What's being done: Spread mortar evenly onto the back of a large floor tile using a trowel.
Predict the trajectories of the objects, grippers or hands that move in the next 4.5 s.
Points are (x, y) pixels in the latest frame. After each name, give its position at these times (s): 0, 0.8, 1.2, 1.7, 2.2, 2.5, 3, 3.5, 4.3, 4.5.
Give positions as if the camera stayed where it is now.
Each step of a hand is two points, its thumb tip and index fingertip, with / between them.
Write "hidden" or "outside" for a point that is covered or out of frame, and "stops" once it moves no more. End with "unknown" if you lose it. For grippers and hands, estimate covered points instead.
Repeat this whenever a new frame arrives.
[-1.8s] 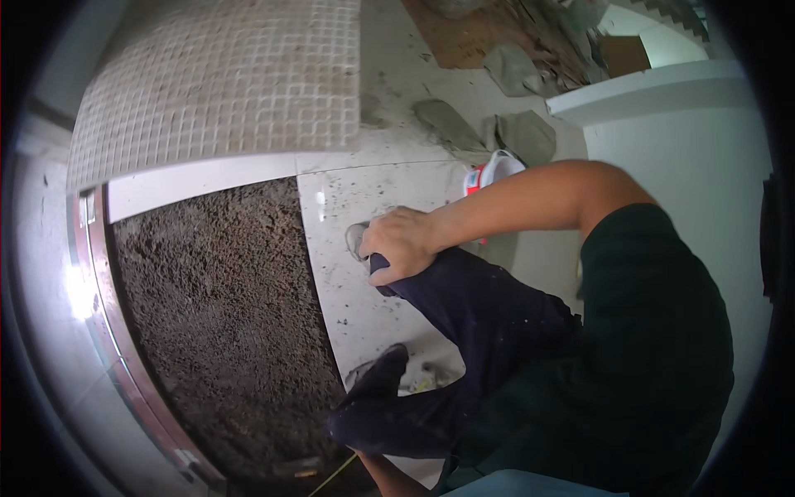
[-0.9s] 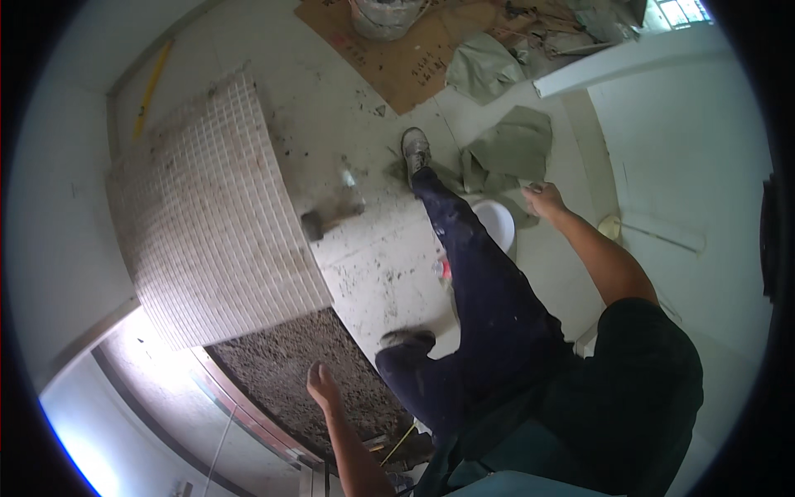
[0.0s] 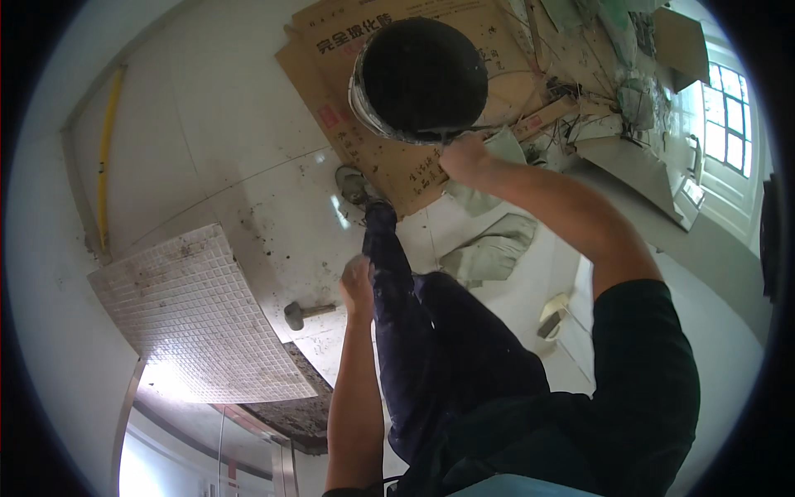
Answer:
mortar-stained bucket: (417, 81) (426, 95) (417, 100) (371, 170) (339, 200) (332, 209) (354, 183) stops
flat rectangular trowel: (452, 132) (481, 73) (572, 100) (590, 125) (579, 95) (540, 91) (381, 201) (367, 205) (351, 195) (338, 205)
left hand: (359, 257)/(361, 252) (388, 139)/(394, 141) (419, 121)/(438, 136) (376, 189)/(392, 205) (316, 229)/(331, 242) (294, 170)/(313, 166) (419, 324)/(398, 323) (421, 326)/(398, 320) (415, 316)/(394, 311) (415, 325)/(394, 322)
right hand: (462, 164)/(462, 161) (480, 95)/(485, 94) (601, 113)/(595, 121) (608, 119)/(601, 126) (600, 91)/(593, 96) (580, 97)/(566, 109) (371, 206)/(385, 208) (338, 202)/(345, 205) (324, 191)/(329, 194) (313, 181)/(317, 187)

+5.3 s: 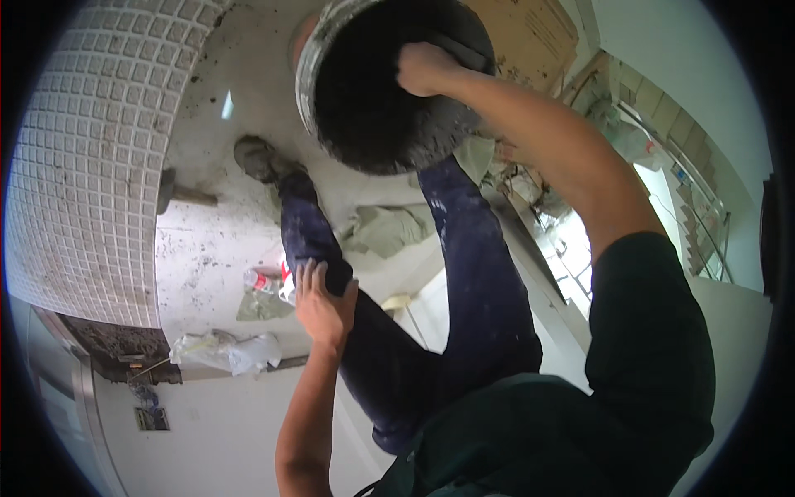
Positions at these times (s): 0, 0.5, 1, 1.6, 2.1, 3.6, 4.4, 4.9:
flat rectangular trowel: (450, 52) (409, 50) (398, 41) (384, 131) (401, 63) (379, 80) (141, 119) (408, 108)
left hand: (351, 282)/(324, 264) (358, 272)/(331, 253) (369, 261)/(343, 241) (350, 271)/(320, 254) (356, 270)/(327, 252) (356, 263)/(327, 250) (341, 260)/(311, 246) (342, 276)/(314, 259)
right hand: (398, 79)/(399, 79) (382, 86)/(385, 81) (395, 40)/(395, 37) (347, 100)/(350, 104) (370, 87)/(369, 86) (415, 126)/(429, 114) (168, 196)/(173, 163) (384, 83)/(385, 86)

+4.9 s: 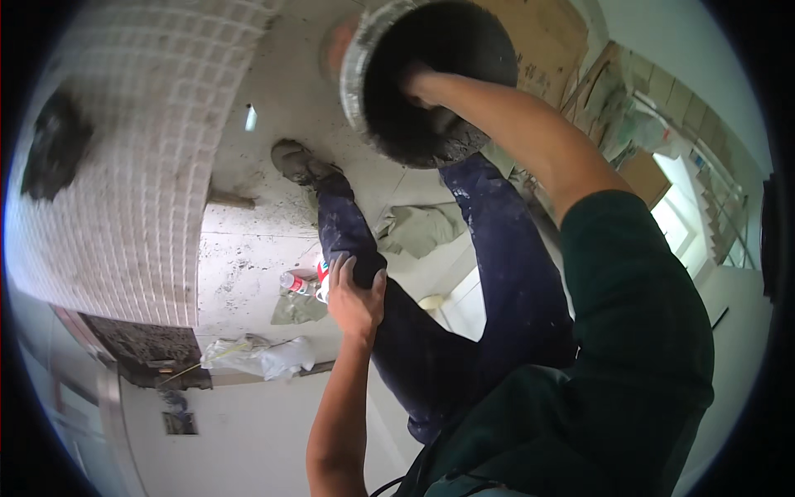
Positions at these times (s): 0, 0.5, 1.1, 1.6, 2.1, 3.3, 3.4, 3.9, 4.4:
flat rectangular trowel: (431, 109) (381, 71) (400, 79) (302, 42) (53, 158) (367, 112) (372, 110) (364, 103) (376, 75)
left hand: (381, 271)/(352, 257) (387, 261)/(357, 244) (385, 262)/(355, 247) (389, 256)/(364, 246) (391, 251)/(362, 244) unknown
right hand: (407, 87)/(407, 90) (357, 60)/(359, 66) (396, 94)/(400, 99) (337, 132)/(348, 130) (72, 211)/(75, 177) (349, 97)/(356, 106) (351, 95)/(357, 104) (346, 89)/(351, 96) (361, 79)/(367, 83)

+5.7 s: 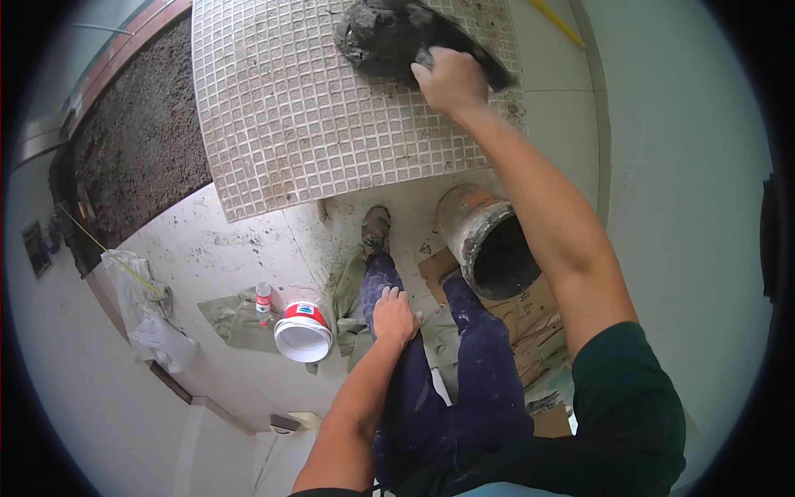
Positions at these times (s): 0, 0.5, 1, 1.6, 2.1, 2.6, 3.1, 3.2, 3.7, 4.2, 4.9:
flat rectangular trowel: (462, 50) (562, 264) (469, 242) (470, 228) (502, 241) (537, 157) (451, 55) (438, 44) (537, 264) (445, 235) (455, 216)
left hand: (421, 313)/(406, 297) (416, 321)/(402, 301) (422, 328)/(413, 309) (422, 320)/(411, 298) (409, 328)/(401, 304) (413, 324)/(402, 308) (425, 314)/(409, 298) (426, 313)/(410, 298) (413, 319)/(399, 300) (410, 335)/(402, 314) (415, 328)/(406, 306)
right hand: (427, 65)/(436, 71) (538, 290)/(545, 289) (462, 236)/(459, 238) (463, 215)/(460, 217) (489, 250)/(488, 253) (507, 190)/(512, 179) (409, 75)/(421, 73) (406, 75)/(420, 73) (520, 285)/(526, 286) (440, 230)/(438, 232) (460, 204)/(460, 207)

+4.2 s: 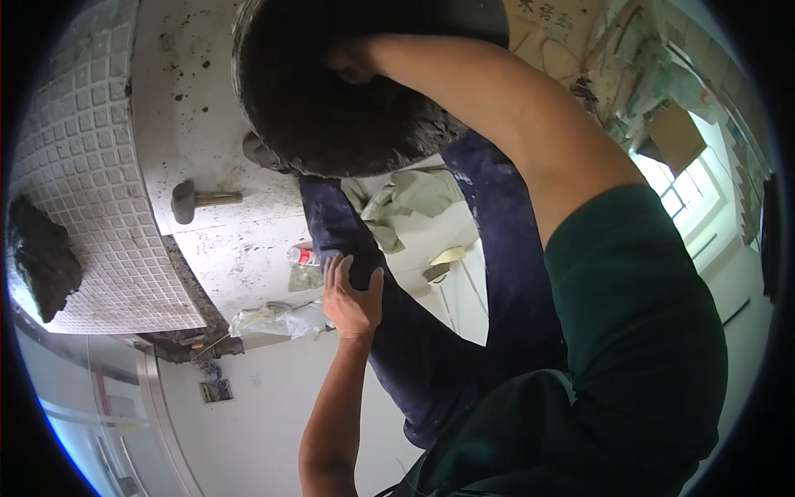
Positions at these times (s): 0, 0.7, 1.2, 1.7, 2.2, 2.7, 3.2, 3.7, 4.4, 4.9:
flat rectangular trowel: (335, 62) (292, 65) (306, 52) (338, 43) (393, 52) (27, 266) hidden (24, 297) (23, 286) hidden
left hand: (377, 272)/(349, 258) (372, 267)/(341, 254) (357, 263)/(323, 250) (352, 264)/(319, 250) (367, 265)/(340, 255) (338, 272)/(314, 263) (335, 270)/(315, 261) (281, 286)/(263, 275) (301, 306)/(274, 289) (228, 305)/(217, 307)
right hand: (322, 70)/(325, 69) (279, 46)/(282, 51) (287, 33)/(288, 41) (322, 50)/(327, 51) (404, 114)/(414, 121) (57, 278)/(49, 254) (45, 292)/(37, 269) (56, 319)/(48, 296) (57, 305)/(52, 289) (59, 340)/(45, 312)

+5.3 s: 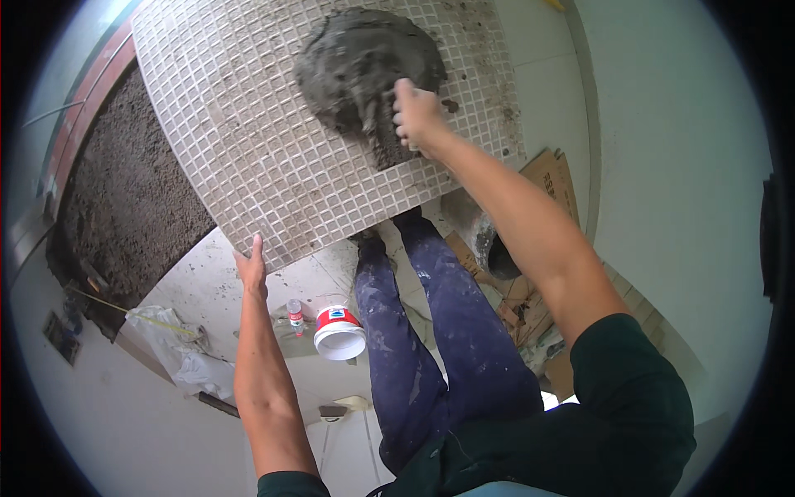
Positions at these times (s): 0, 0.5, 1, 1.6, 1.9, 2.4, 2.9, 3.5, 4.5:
flat rectangular trowel: (385, 114) (521, 224) (510, 241) (449, 218) (437, 217) (446, 207) (465, 200) (474, 216) (413, 84)
left hand: (255, 235)/(240, 240) (307, 285)/(284, 276) (381, 330)/(353, 301) (390, 339)/(365, 311) (391, 339)/(366, 311) (393, 332)/(369, 304) (387, 326)/(364, 297) (383, 320)/(360, 292) (392, 321)/(369, 302)
right hand: (405, 76)/(402, 103) (546, 230)/(537, 249) (500, 256)/(495, 254) (446, 227)/(442, 219) (435, 227)/(432, 220) (455, 195)/(453, 195) (470, 188)/(468, 191) (472, 216)/(472, 216) (400, 113)/(408, 108)

